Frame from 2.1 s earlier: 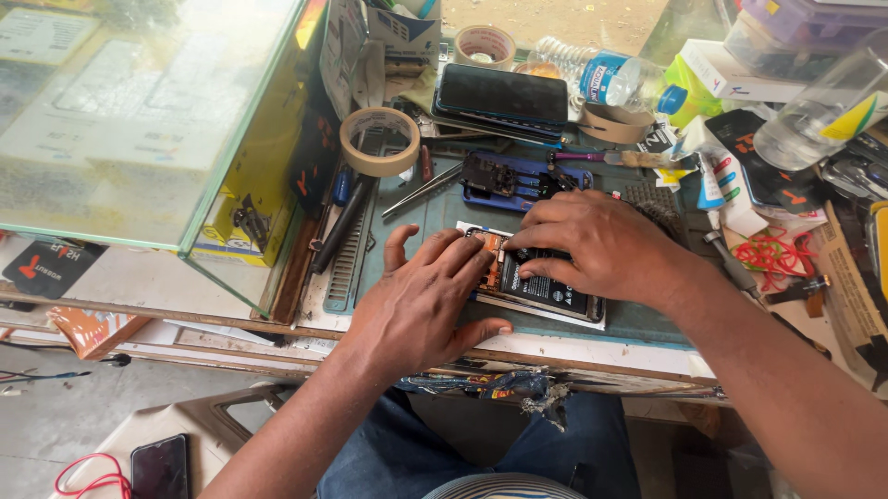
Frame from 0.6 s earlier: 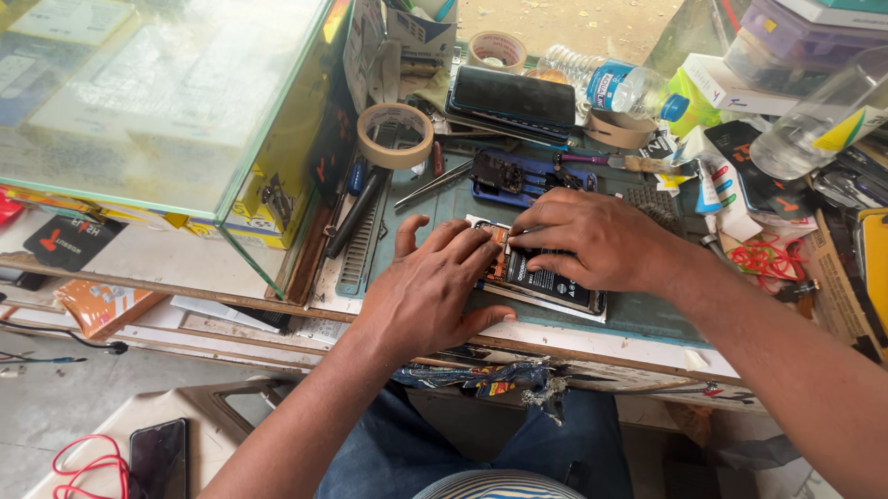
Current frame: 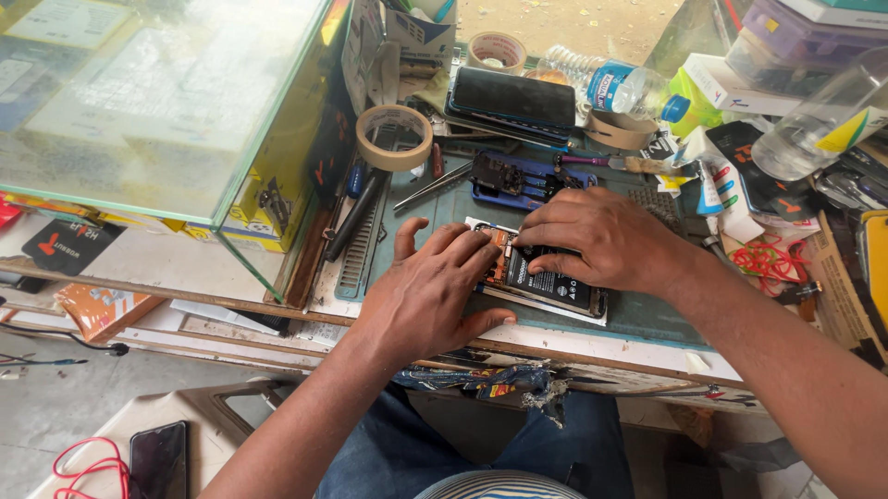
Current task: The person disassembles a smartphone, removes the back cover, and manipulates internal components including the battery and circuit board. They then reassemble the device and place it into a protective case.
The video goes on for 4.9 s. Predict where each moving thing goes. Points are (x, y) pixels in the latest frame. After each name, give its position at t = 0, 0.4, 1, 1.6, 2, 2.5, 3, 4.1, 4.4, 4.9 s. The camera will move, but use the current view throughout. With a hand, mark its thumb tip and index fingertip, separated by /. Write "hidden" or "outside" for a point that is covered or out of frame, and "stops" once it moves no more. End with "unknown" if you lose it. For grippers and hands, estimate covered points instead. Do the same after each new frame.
left hand: (514, 321)/(488, 241) (514, 319)/(487, 242) (512, 317)/(485, 243) (511, 319)/(487, 244) (508, 318)/(487, 248) (505, 317)/(486, 243) (503, 320)/(488, 214) (504, 313)/(491, 221) (505, 320)/(485, 287) (521, 375)/(509, 303)
right hand: (534, 275)/(523, 241) (533, 280)/(516, 257) (526, 276)/(513, 256) (527, 268)/(511, 254) (532, 291)/(512, 266) (526, 300)/(507, 275) (530, 287)/(509, 264) (532, 301)/(508, 276) (537, 308)/(502, 271) (541, 312)/(500, 273)

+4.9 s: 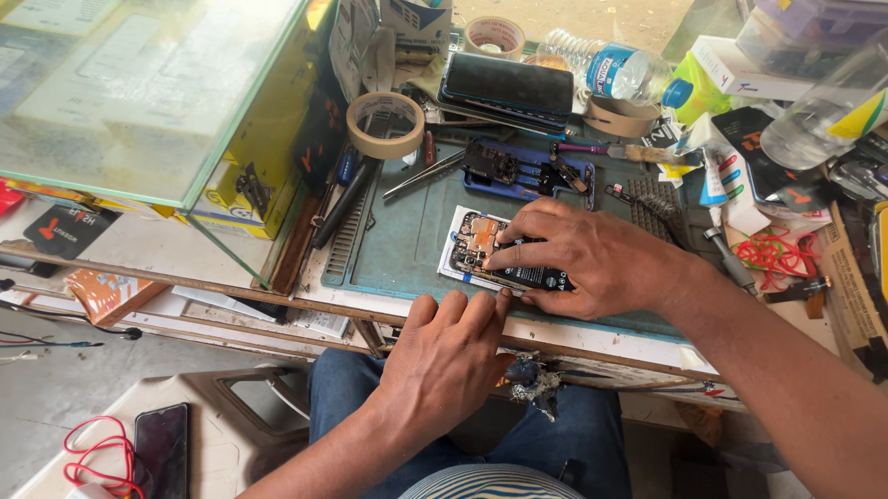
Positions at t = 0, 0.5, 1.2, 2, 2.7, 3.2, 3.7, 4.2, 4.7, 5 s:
left hand: (511, 365)/(500, 292) (507, 356)/(497, 290) (508, 363)/(493, 308) (504, 362)/(494, 298) (502, 363)/(496, 293) (506, 367)/(497, 291) (510, 372)/(494, 302) (516, 374)/(494, 308) (519, 378)/(497, 299) (519, 380)/(497, 301)

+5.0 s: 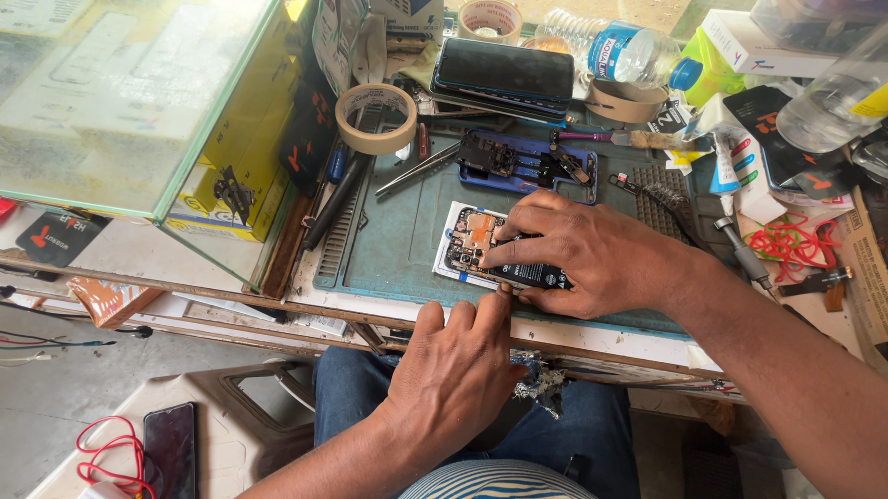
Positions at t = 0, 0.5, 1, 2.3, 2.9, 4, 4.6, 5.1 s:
left hand: (521, 380)/(497, 299) (521, 382)/(495, 313) (523, 382)/(498, 315) (525, 383)/(495, 318) (526, 383)/(495, 320) (526, 382)/(493, 318) (527, 383)/(494, 320) (492, 350)/(464, 272)

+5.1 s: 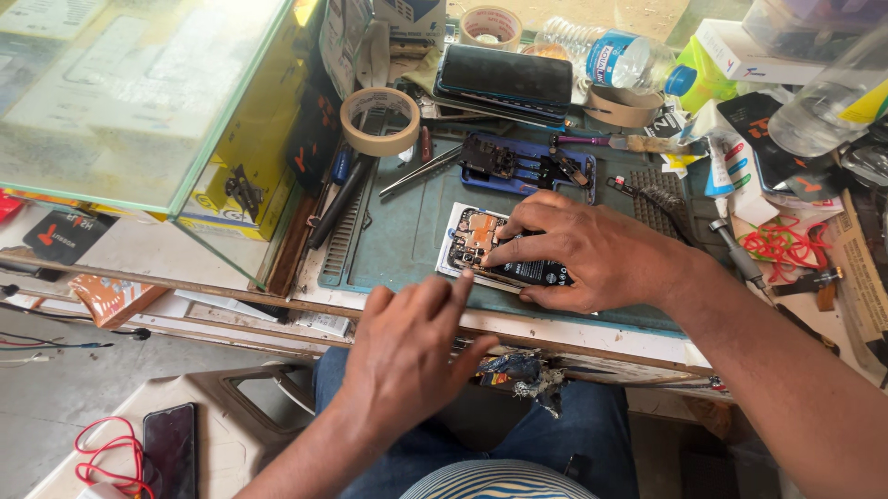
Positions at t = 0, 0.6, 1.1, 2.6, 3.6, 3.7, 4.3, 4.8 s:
left hand: (491, 345)/(464, 270) (490, 327)/(458, 253) (455, 282)/(437, 233) (453, 276)/(442, 235) (459, 274)/(432, 236) (458, 274)/(431, 248) (461, 271)/(443, 242) (460, 255)/(453, 230)
right hand: (528, 301)/(488, 259) (529, 300)/(488, 259) (530, 308)/(497, 257) (541, 303)/(528, 248) (536, 300)/(529, 237) (536, 299)/(529, 235) (547, 293)/(527, 230) (535, 296)/(522, 227)

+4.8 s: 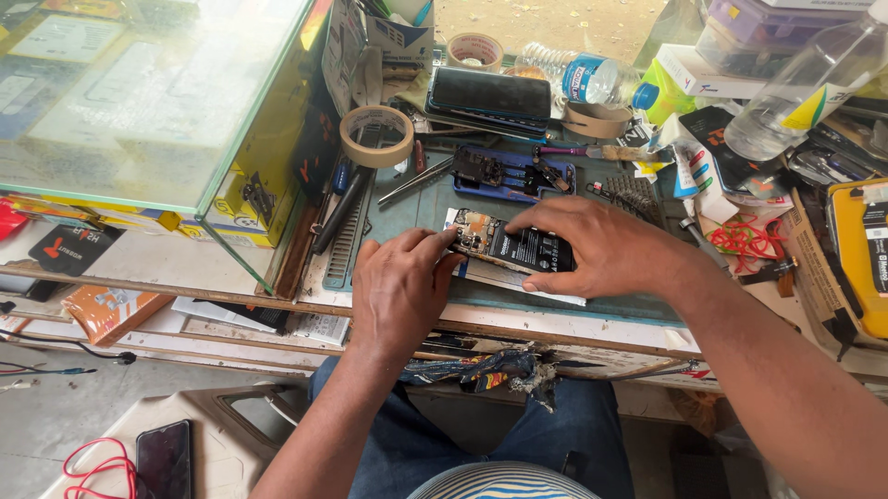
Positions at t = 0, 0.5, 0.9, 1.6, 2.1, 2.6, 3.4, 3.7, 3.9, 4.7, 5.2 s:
opened smartphone with exposed battery: (513, 244) (516, 240) (526, 230) (565, 220) (566, 216) (555, 233) (526, 233) (536, 241) (541, 241) (535, 205) (509, 225)
left hand: (459, 255)/(451, 232) (460, 251)/(455, 225) (476, 218)/(469, 185) (513, 182)/(503, 156) (506, 166)/(513, 150) (483, 195)/(473, 170) (503, 237)/(504, 222) (509, 241)/(510, 223) (510, 240)/(511, 222) (441, 245)/(425, 216) (434, 252)/(425, 221)
right hand: (529, 291)/(513, 229) (529, 285)/(515, 218) (539, 268)/(513, 207) (590, 226)/(540, 201) (600, 214)/(540, 205) (573, 253)/(534, 209) (538, 277)/(530, 200) (568, 227)/(547, 214) (571, 231)/(554, 221) (555, 221)/(557, 194) (524, 248)/(523, 224)

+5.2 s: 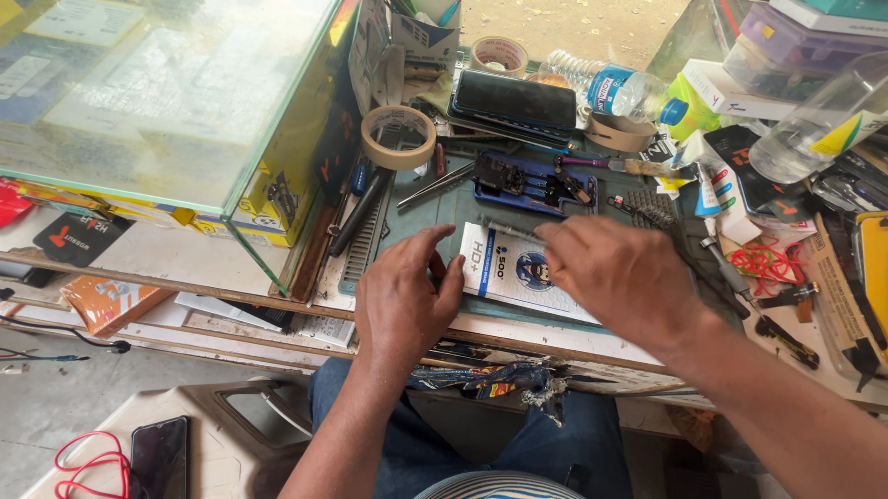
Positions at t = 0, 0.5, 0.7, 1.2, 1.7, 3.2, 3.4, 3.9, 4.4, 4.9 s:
opened smartphone with exposed battery: (534, 237) (531, 261) (530, 262) (535, 268) (534, 269) (543, 247) stops
left hand: (455, 261)/(447, 229) (448, 264)/(446, 232) (444, 268)/(447, 230) (479, 300)/(454, 231) (475, 287)/(459, 229) (513, 120)/(511, 108) (512, 124)/(509, 114) (512, 134)/(508, 124) stops
right hand: (549, 261)/(549, 237) (536, 297)/(526, 272) (545, 305)/(527, 268) (562, 272)/(558, 237) (552, 248)/(536, 233) (630, 160)/(627, 150) (628, 186)/(635, 176) (634, 236)/(651, 210) (657, 213)/(667, 181) (618, 192)/(620, 187)

